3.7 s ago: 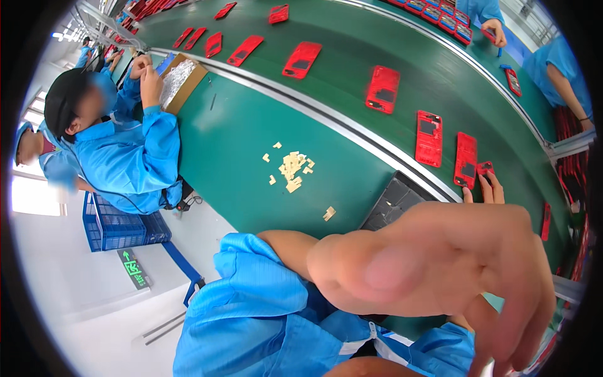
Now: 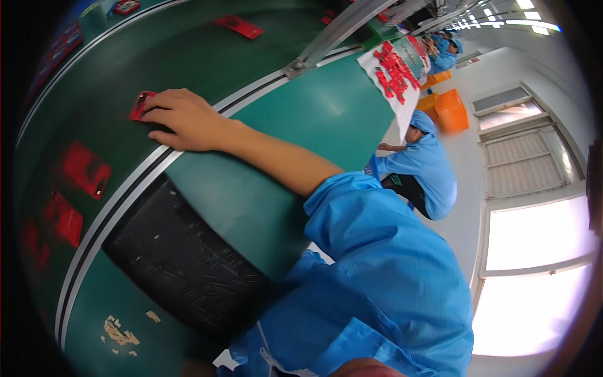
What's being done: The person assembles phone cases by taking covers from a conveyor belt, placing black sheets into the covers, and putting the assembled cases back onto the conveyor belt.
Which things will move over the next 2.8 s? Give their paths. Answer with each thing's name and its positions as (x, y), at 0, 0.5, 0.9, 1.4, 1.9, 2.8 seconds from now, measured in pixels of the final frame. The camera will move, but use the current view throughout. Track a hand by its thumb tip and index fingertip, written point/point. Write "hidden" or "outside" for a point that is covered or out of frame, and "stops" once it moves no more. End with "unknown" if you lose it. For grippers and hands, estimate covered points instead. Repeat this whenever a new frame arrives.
red phone cover: (151, 108) (150, 108) (154, 111) (150, 112) (146, 114) (141, 129)
right hand: (155, 138)/(146, 120) (155, 135)/(146, 117) (157, 139)/(148, 123) (156, 138)/(146, 124) (155, 137)/(142, 123) (176, 100)/(166, 72)

